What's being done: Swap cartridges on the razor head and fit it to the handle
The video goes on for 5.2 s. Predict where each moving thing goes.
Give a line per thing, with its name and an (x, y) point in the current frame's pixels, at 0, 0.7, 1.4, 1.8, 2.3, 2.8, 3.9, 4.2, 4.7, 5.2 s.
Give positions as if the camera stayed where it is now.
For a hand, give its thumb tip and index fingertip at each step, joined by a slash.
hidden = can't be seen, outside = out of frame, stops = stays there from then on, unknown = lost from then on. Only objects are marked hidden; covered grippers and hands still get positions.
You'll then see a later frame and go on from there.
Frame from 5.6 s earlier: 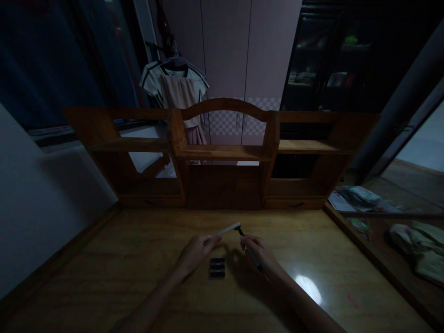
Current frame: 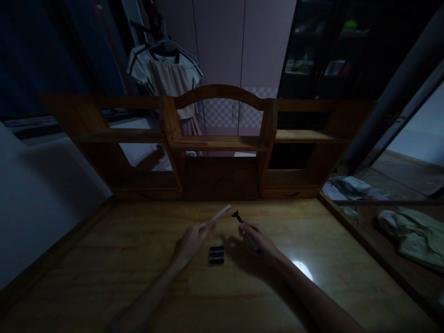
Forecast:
black and silver razor handle: (247, 232) (248, 222) stops
right hand: (242, 225)/(242, 234) (245, 223)/(246, 225) (244, 226)/(242, 225) (244, 225)/(241, 223) (244, 226)/(239, 223) (244, 226)/(240, 222) (245, 226)/(240, 222) (247, 225)/(242, 220) (243, 226)/(240, 224) (242, 228)/(238, 224)

